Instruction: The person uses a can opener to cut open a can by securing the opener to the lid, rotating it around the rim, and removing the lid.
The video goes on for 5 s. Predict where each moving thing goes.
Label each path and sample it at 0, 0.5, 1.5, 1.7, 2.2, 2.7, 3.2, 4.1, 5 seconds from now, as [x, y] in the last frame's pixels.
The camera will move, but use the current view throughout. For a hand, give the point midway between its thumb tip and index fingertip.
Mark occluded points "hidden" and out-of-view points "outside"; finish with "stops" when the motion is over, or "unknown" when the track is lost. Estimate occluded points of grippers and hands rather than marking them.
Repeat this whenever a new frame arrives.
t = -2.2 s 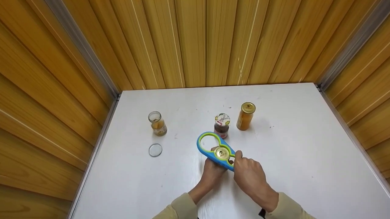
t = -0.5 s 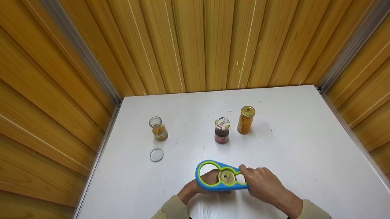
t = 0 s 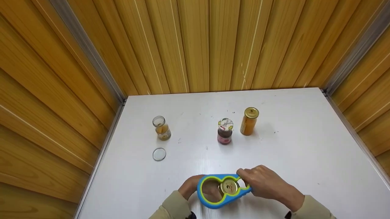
blue and green jar opener: [226, 189] [233, 185] [255, 176] [256, 175] [260, 174] [263, 174] [265, 173] [265, 171] [266, 169]
glass jar of orange fruit: hidden hidden [203, 182] [200, 178] [195, 165] [192, 147] [190, 131] [190, 123] [190, 126]
gold metal jar lid: [229, 187] [236, 183] [257, 176] [259, 176] [263, 175] [265, 175] [267, 174] [267, 172] [269, 170]
right hand: [248, 185] [252, 184] [273, 181] [275, 181] [278, 183] [280, 183] [283, 182] [282, 181] [283, 179]

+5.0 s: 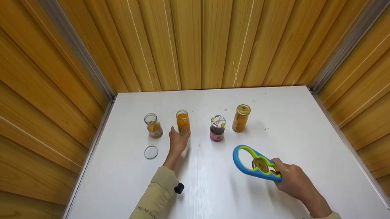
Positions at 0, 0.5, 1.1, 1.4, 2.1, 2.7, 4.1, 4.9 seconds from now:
blue and green jar opener: [258, 164] [252, 162] [238, 161] [233, 162] [223, 166] [218, 171] [217, 175] [228, 167]
gold metal jar lid: [260, 165] [255, 163] [241, 162] [236, 163] [226, 166] [222, 171] [220, 175] [202, 176]
left hand: [183, 131] [194, 141] [207, 151] [212, 154] [218, 161] [221, 167] [224, 171] [206, 170]
right hand: [273, 174] [269, 170] [255, 168] [249, 167] [239, 170] [235, 174] [231, 176] [243, 170]

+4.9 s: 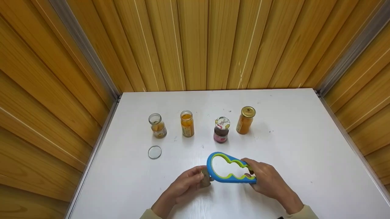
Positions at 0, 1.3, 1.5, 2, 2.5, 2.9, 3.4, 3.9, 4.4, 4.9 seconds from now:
blue and green jar opener: [232, 169] [244, 165] [244, 165] [244, 165] [246, 165] [248, 166] [249, 167] [250, 167] stops
gold metal jar lid: [205, 178] [186, 155] stops
left hand: [210, 172] [192, 155] [193, 153] stops
right hand: [247, 172] [259, 171] [259, 171] [259, 172] [260, 173] [262, 174] [263, 174] [264, 175] [265, 175] [267, 175]

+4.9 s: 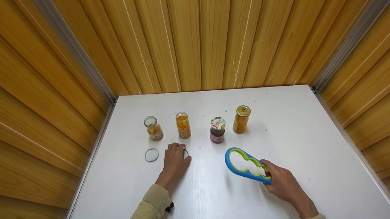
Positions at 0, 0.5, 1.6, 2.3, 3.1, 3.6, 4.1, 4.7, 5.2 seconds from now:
blue and green jar opener: [249, 166] [254, 164] [261, 164] [262, 164] [260, 160] [255, 156] [249, 153] [238, 152] [225, 152]
dark jam jar with pink label: [218, 133] [218, 133] [217, 133] [217, 131] [218, 135] [220, 144] [221, 152] [219, 158] [219, 159]
white patterned jar lid: [218, 123] [218, 123] [218, 123] [218, 124] [219, 128] [221, 138] [221, 146] [220, 152] [220, 152]
left hand: [192, 153] [201, 142] [219, 130] [224, 126] [227, 132] [230, 141] [231, 150] [230, 154] [229, 155]
right hand: [264, 174] [269, 172] [276, 172] [277, 173] [277, 170] [272, 166] [266, 163] [255, 161] [242, 161]

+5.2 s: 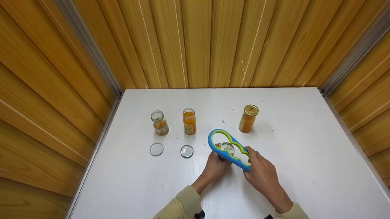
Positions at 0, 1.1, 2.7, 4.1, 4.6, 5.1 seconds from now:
blue and green jar opener: [231, 150] [224, 151] [227, 161] [228, 195] [228, 195] [241, 181]
dark jam jar with pink label: [224, 157] hidden hidden hidden hidden [228, 198]
white patterned jar lid: [226, 150] [227, 152] [230, 163] [232, 192] [233, 192] [245, 180]
left hand: [235, 153] [234, 155] [236, 171] [233, 201] unknown
right hand: [248, 160] [241, 158] [247, 176] [242, 184] [240, 185] [252, 178]

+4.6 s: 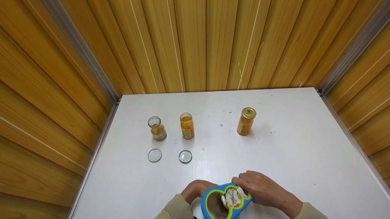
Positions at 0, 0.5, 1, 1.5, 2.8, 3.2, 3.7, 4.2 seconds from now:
blue and green jar opener: [228, 200] [240, 186] [252, 177] [259, 172] [264, 170] stops
dark jam jar with pink label: hidden [228, 203] [226, 201] [223, 193] [218, 162] [218, 154] [218, 143] [217, 134]
white patterned jar lid: [233, 197] [245, 185] [255, 177] [262, 173] [266, 171] stops
right hand: [240, 189] [252, 182] [264, 179] [273, 177] [279, 176] stops

